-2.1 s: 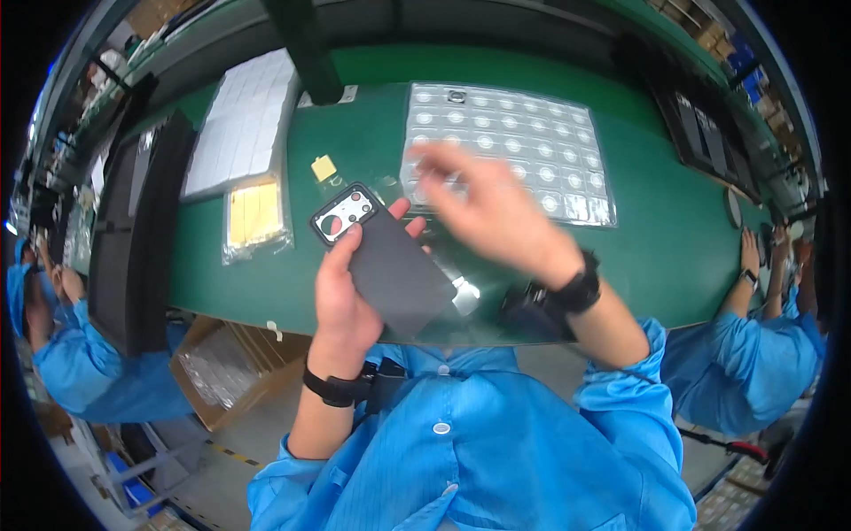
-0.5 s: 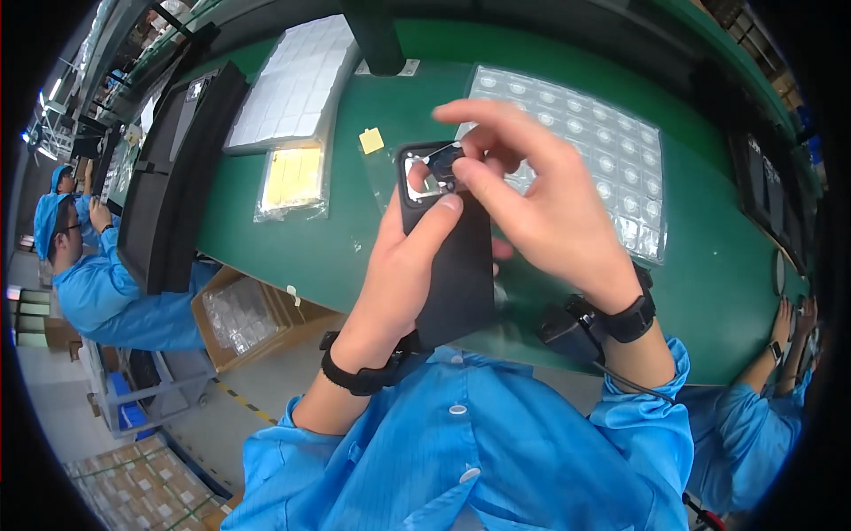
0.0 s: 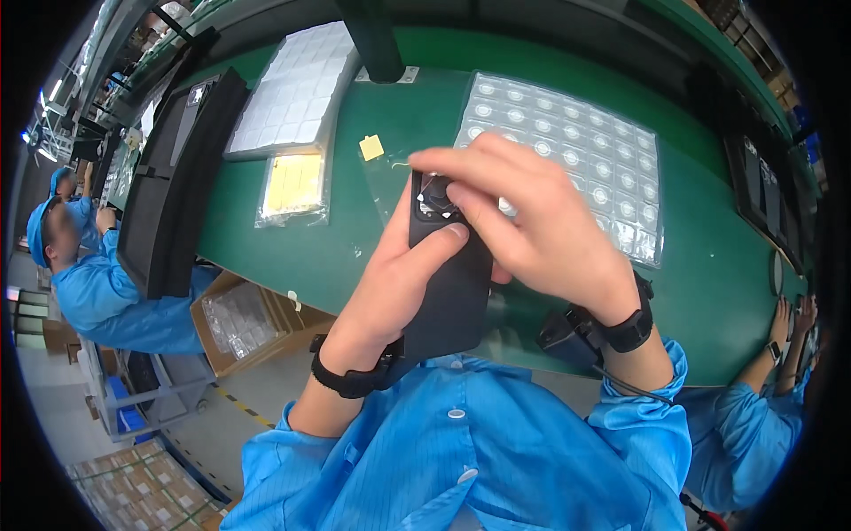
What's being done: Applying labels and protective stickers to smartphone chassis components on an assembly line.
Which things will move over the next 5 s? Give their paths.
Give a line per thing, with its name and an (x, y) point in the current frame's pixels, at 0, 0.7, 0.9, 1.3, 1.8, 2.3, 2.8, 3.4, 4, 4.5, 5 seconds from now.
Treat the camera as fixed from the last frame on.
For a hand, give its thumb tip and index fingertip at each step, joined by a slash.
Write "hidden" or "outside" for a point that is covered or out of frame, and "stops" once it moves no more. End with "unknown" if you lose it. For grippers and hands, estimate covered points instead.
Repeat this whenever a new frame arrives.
smartphone back cover: (448, 263) (470, 258) (467, 258) (470, 259) (477, 263) (474, 246) (439, 180) (357, 275) (354, 241) stops
small black camera insert: (437, 195) (453, 192) (448, 188) (462, 190) (463, 192) (464, 172) hidden hidden hidden hidden hidden
left hand: (458, 224)/(462, 173) (488, 222)/(486, 167) (481, 222)/(480, 168) (487, 227)/(483, 168) (470, 193)/(497, 172) (410, 150)/(508, 175) (477, 194)/(405, 94) (351, 242)/(366, 215) (343, 212)/(355, 188) stops
right hand: (459, 194)/(441, 167) (479, 178)/(480, 164) (471, 186)/(472, 173) (482, 182)/(464, 123) (478, 191)/(456, 162) (485, 165)/(465, 129) (487, 158)/(464, 161) (453, 210)/(450, 195) (394, 134)/(389, 127) (394, 135)/(389, 128) (390, 141)/(385, 132)

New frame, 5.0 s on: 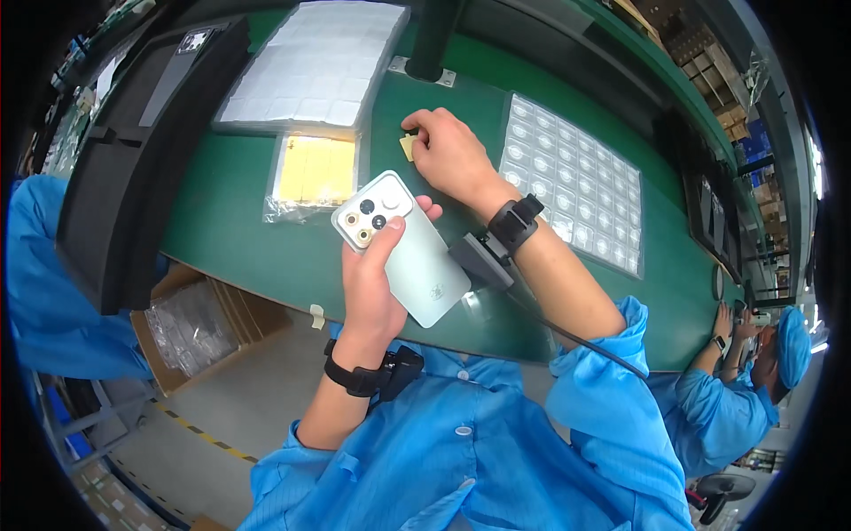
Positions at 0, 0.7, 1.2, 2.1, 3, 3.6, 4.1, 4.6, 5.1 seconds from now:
smartphone back cover: (402, 248) (410, 216) (435, 216) (568, 278) (593, 294) (597, 289) (573, 279) (561, 294) (588, 287)
yellow protective sticker: (408, 147) (410, 149) (491, 134) (593, 203) (572, 216) (561, 213) (544, 201) (538, 216) (542, 209)
left hand: (401, 218)/(406, 189) (388, 173)/(400, 156) (419, 176)/(418, 152) (545, 222)/(529, 188) (543, 220)/(551, 205) (569, 223)/(547, 202) (543, 220)/(525, 187) (532, 240)/(518, 202) (560, 246)/(552, 214)
right hand: (423, 142)/(412, 131) (423, 143)/(425, 144) (501, 132)/(500, 130) (609, 191)/(606, 172) (592, 207)/(590, 186) (582, 198)/(580, 180) (555, 192)/(563, 173) (550, 195)/(561, 172) (580, 193)/(551, 199)

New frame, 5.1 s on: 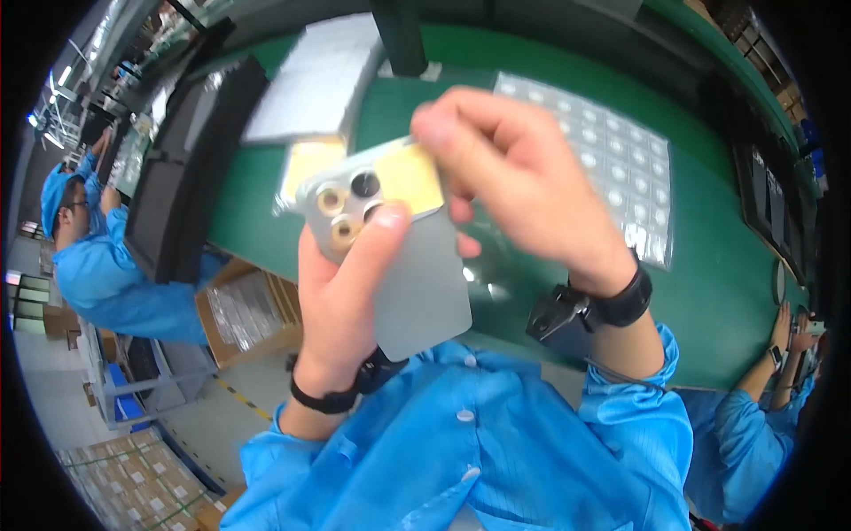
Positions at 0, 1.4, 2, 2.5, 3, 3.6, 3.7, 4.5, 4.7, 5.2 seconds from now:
smartphone back cover: (396, 248) (336, 343) (113, 215) (226, 90) (224, 103) (207, 113) stops
yellow protective sticker: (408, 181) (336, 303) (96, 173) hidden hidden hidden hidden hidden hidden hidden
clear plastic film sheet: (485, 272) (485, 272) (485, 272) (485, 272) (485, 272) (439, 226) (445, 230) (520, 358) (393, 331) (247, 299)
left hand: (406, 212)/(436, 185) (269, 306)/(326, 283) (82, 196)/(101, 170) (244, 73)/(224, 68) (237, 94)/(218, 83) (262, 320)/(264, 297) (255, 330)/(258, 309) (427, 399)/(441, 381) (349, 336)/(370, 331) (234, 314)/(230, 303)
right hand: (414, 156)/(419, 169) (361, 317)/(309, 264) (573, 304)/(573, 280) (603, 329)/(610, 316) (600, 328)/(606, 318) (442, 286)/(442, 241) (440, 294)/(440, 251) (489, 313)/(474, 301) (370, 306)/(359, 295) (298, 311)/(279, 275)

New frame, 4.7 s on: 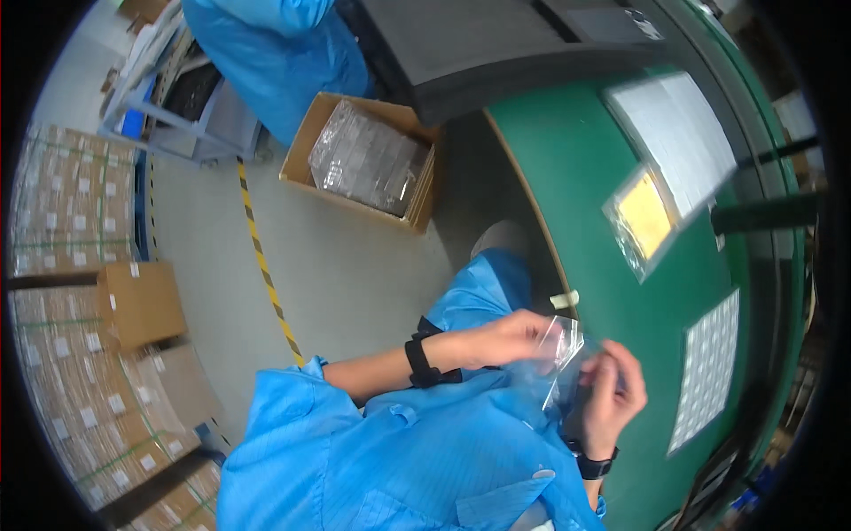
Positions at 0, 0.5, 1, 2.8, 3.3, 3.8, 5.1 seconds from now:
clear plastic film sheet: (558, 361) (413, 168) hidden hidden hidden hidden hidden
left hand: (557, 354)/(564, 358) (393, 171)/(391, 151) (406, 203)/(407, 205) unknown
right hand: (604, 360)/(603, 343) (537, 292)/(558, 248) (590, 358)/(612, 336) unknown

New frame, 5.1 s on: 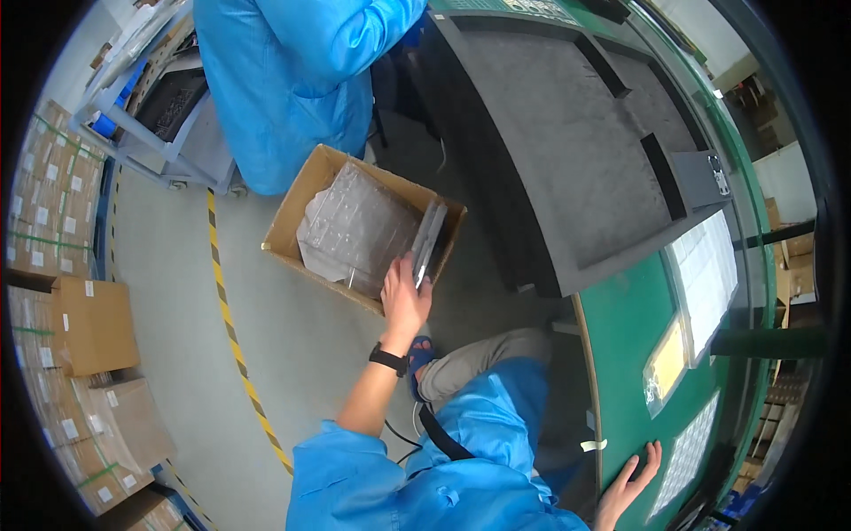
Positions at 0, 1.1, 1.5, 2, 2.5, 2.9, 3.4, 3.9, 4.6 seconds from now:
clear plastic blister tray: (427, 240) (389, 243) (394, 242) (385, 245) (389, 245) (388, 244) hidden hidden hidden
left hand: (423, 280)/(406, 252) (427, 291)/(412, 268) (374, 264)/(364, 254) (349, 258)/(340, 250) (360, 252)/(354, 247) (366, 255)/(356, 252) (342, 240)/(343, 240) (308, 233)/(309, 236) (302, 236)/(297, 251)

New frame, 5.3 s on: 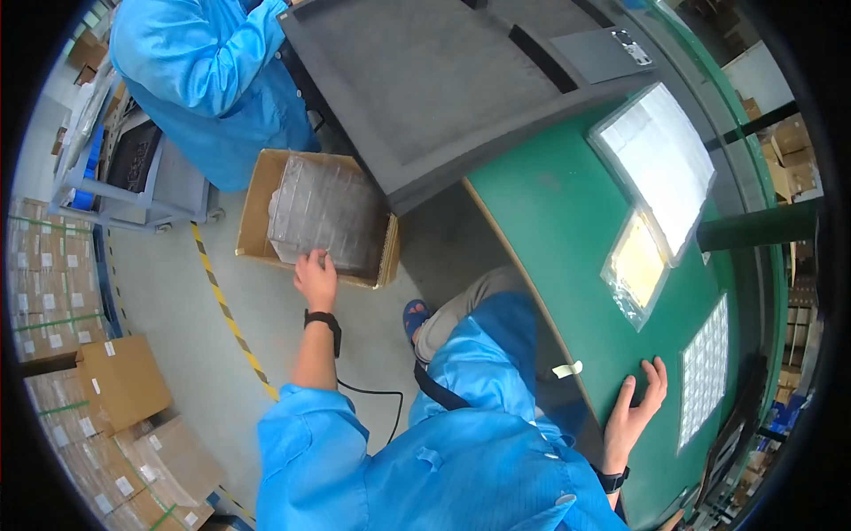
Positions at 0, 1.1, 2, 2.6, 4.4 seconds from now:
left hand: (326, 257)/(319, 255) (350, 273)/(369, 283) outside (652, 437)/(643, 440) (603, 324)/(597, 322)
right hand: (635, 381)/(647, 365) (623, 379)/(634, 364) (589, 399)/(593, 388) (595, 405)/(598, 402) (596, 392)/(591, 378)

